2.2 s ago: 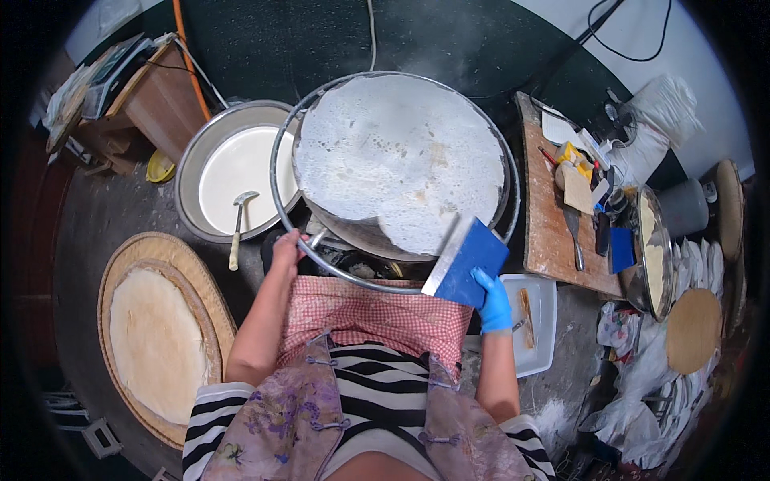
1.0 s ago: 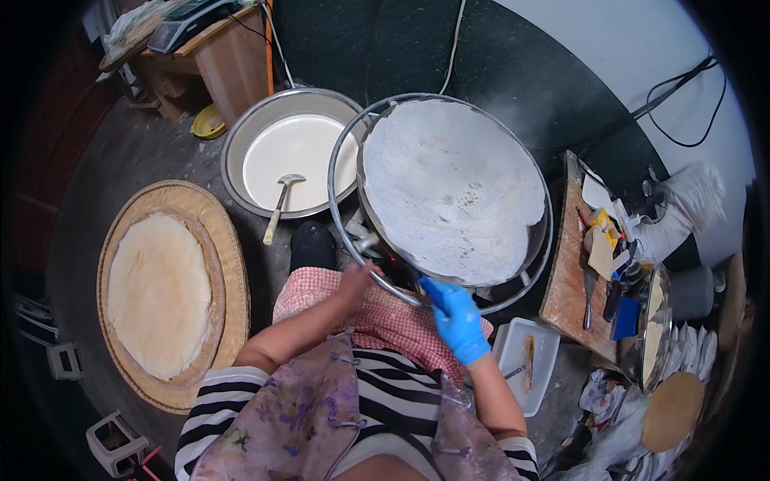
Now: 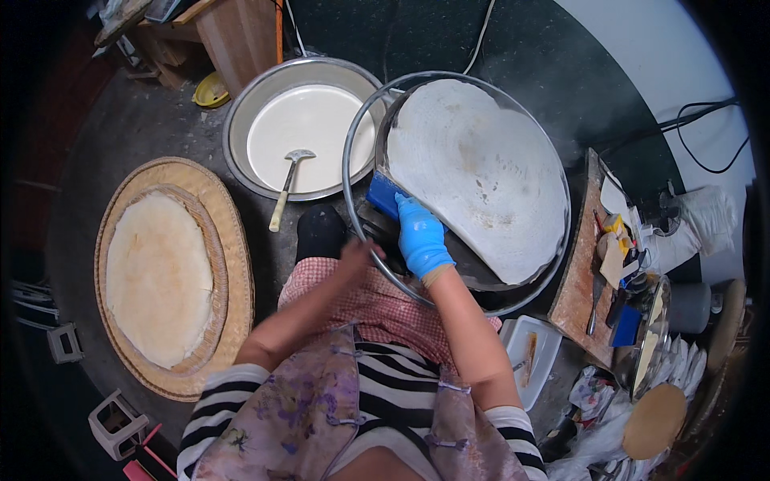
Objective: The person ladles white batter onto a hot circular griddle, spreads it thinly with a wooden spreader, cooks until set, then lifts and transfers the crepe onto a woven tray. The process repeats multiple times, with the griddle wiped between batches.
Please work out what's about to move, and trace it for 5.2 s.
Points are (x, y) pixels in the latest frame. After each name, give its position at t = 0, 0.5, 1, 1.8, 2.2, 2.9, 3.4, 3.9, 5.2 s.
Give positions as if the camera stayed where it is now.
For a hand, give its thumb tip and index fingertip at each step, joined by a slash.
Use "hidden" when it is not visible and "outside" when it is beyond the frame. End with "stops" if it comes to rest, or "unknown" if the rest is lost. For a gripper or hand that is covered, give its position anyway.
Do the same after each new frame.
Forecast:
large thin cooked crepe: (479, 176) (483, 174) (479, 176) (484, 171) (490, 169) (506, 170) (510, 166) (507, 171) (500, 152)
wide blue scraper with metal blade: (386, 195) (381, 178) (385, 166) (388, 160) (399, 153) (434, 145) (445, 139) hidden (475, 210)
left hand: (373, 238)/(379, 246) (361, 216)/(365, 224) (368, 226)/(373, 233) (382, 244)/(387, 253) (411, 290)/(415, 297) (384, 253)/(389, 265) (408, 312)/(407, 317) (331, 269)/(336, 266) (348, 251)/(348, 241)
right hand: (408, 218)/(400, 197) (405, 200)/(397, 180) (404, 182)/(400, 168) (408, 180)/(403, 161) (422, 173)/(416, 155) (443, 157)/(448, 149) (461, 153)/(461, 139) (471, 151)/(472, 141) (485, 227)/(489, 203)

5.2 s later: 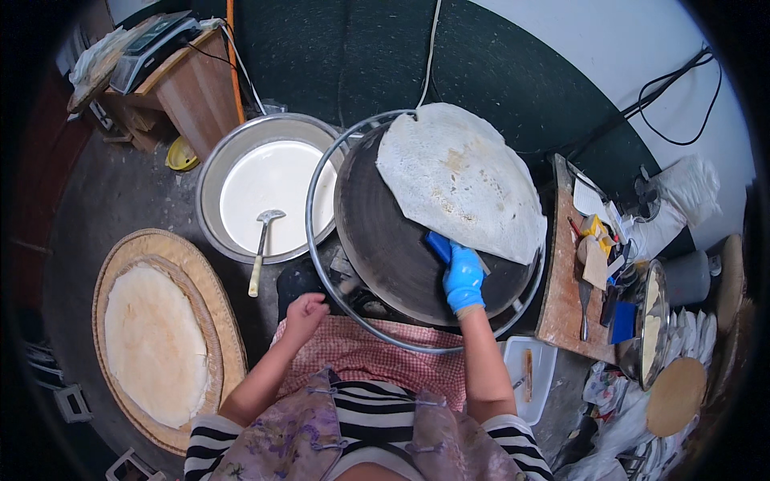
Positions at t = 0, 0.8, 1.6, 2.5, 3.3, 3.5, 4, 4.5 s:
large thin cooked crepe: (461, 183) (417, 203) (236, 256) (160, 342) (160, 348) (164, 344) (164, 342) (148, 355)
wide blue scraper with metal blade: (443, 248) (498, 318) (477, 295) (433, 279) (394, 288) (390, 288) (383, 295) (394, 308)
left hand: (325, 306)/(324, 297) (450, 268)/(452, 264) (143, 165)/(151, 147) (163, 403)/(166, 401) (173, 407)/(174, 405) (185, 410)/(186, 408) (186, 406)/(187, 405) (213, 361)/(191, 357)
right hand: (455, 262)/(455, 238) (492, 340)/(500, 322) (478, 321)/(485, 303) (438, 311)/(449, 285) (405, 320)/(413, 291) (402, 320)/(408, 292) (401, 325)/(400, 304) (411, 328)/(413, 312)

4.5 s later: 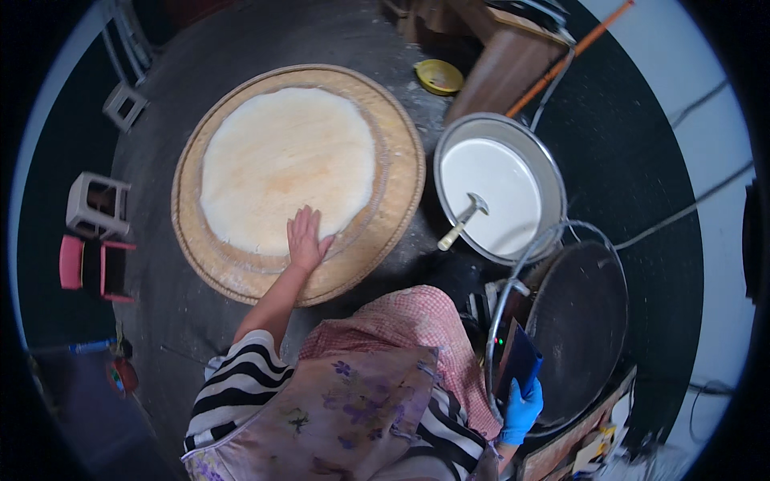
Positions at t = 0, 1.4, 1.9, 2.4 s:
large thin cooked crepe: (288, 170) (312, 172) stops
wide blue scraper with metal blade: (519, 360) (604, 382) (605, 278) (564, 441)
left hand: (324, 237)/(311, 212) (414, 283)/(415, 255) (413, 281)/(412, 255) (416, 275)/(419, 254)
right hand: (516, 382)/(525, 374) (592, 396)/(599, 386) (602, 297)/(604, 285) (566, 446)/(567, 445)

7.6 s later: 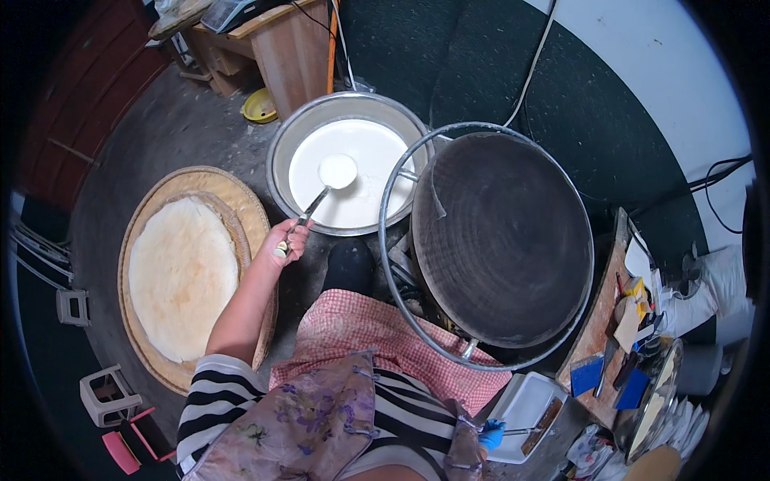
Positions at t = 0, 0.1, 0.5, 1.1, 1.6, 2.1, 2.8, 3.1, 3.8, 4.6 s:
metal ladle with cream handle: (315, 203) (315, 201) (371, 171) (440, 212) (415, 194) (331, 202) (322, 219) stops
T-shaped wooden spreader with metal handle: hidden (538, 428) (564, 366) (597, 321) (500, 173) (466, 214) (477, 248) (470, 251) (493, 269) (468, 253)
left hand: (295, 221)/(311, 223) (294, 216)/(310, 219) (335, 197)/(358, 203) (392, 264)/(395, 242) (381, 226)/(403, 230) (321, 234)/(325, 234) (407, 303)/(402, 299) (402, 294)/(397, 295) (397, 295)/(400, 297) (387, 254)/(388, 260)

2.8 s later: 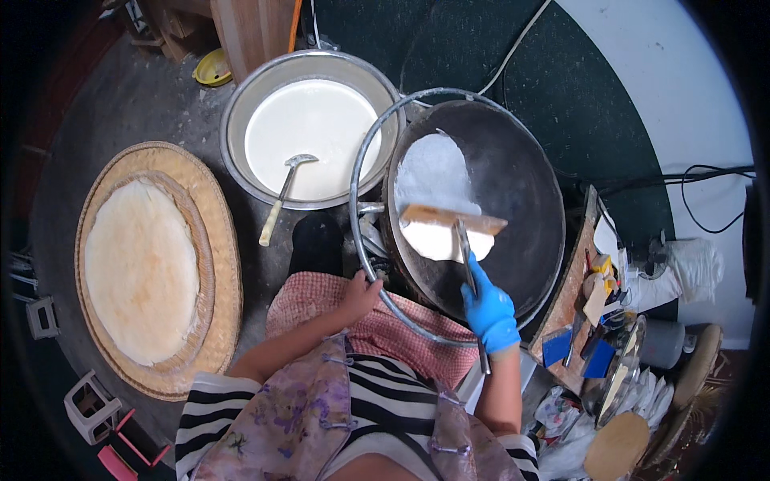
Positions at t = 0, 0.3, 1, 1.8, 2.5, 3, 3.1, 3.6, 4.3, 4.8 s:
T-shaped wooden spreader with metal handle: (457, 227) (449, 230) (473, 249) (448, 233) (469, 239) (470, 236) (444, 215) (440, 214) (473, 257) (472, 253)
left hand: (379, 279)/(372, 275) (373, 270)/(367, 272) (368, 273)/(370, 273) (355, 229)/(356, 234) (354, 224)/(353, 234) (368, 277)/(372, 281) (368, 271)/(369, 276) (354, 214)/(352, 227) (355, 237)/(355, 240) (351, 254)/(357, 260)
right hand: (466, 289)/(472, 253) (459, 295)/(464, 260) (478, 309)/(488, 275) (456, 299)/(463, 262) (473, 300)/(484, 267) (476, 298)/(487, 264) (456, 284)/(463, 252) (452, 279)/(458, 244) (482, 317)/(490, 282) (482, 312)/(492, 276)

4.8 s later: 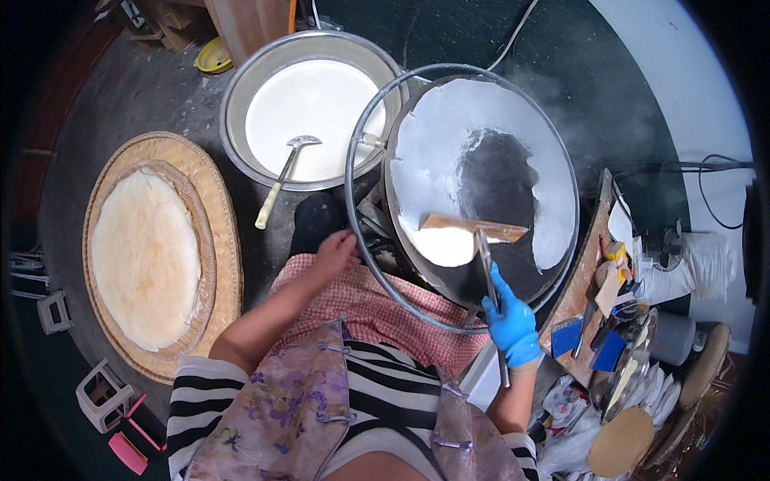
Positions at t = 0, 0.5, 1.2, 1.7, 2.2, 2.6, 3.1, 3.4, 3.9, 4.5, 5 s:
T-shaped wooden spreader with metal handle: (478, 236) (473, 224) (435, 176) (426, 162) (461, 149) (484, 170) (490, 201) (501, 210) (477, 176) (487, 201) (489, 220)
left hand: (352, 235)/(359, 242) (351, 196)/(354, 206) (372, 254)/(373, 259) (354, 172)/(358, 182) (376, 269)/(376, 266) (347, 197)/(349, 201) (348, 199)/(351, 207) (374, 263)/(376, 269) (374, 267)/(372, 272) (369, 252)/(372, 259) (377, 275)/(379, 280)
right hand: (487, 299)/(498, 261) (481, 291)/(492, 251) (451, 247)/(457, 210) (460, 229)/(459, 192) (515, 188)/(503, 165) (535, 216)/(524, 192) (528, 256)/(525, 231) (536, 267)/(533, 241) (511, 239)/(510, 214) (525, 255)/(523, 233) (509, 285)/(510, 263)

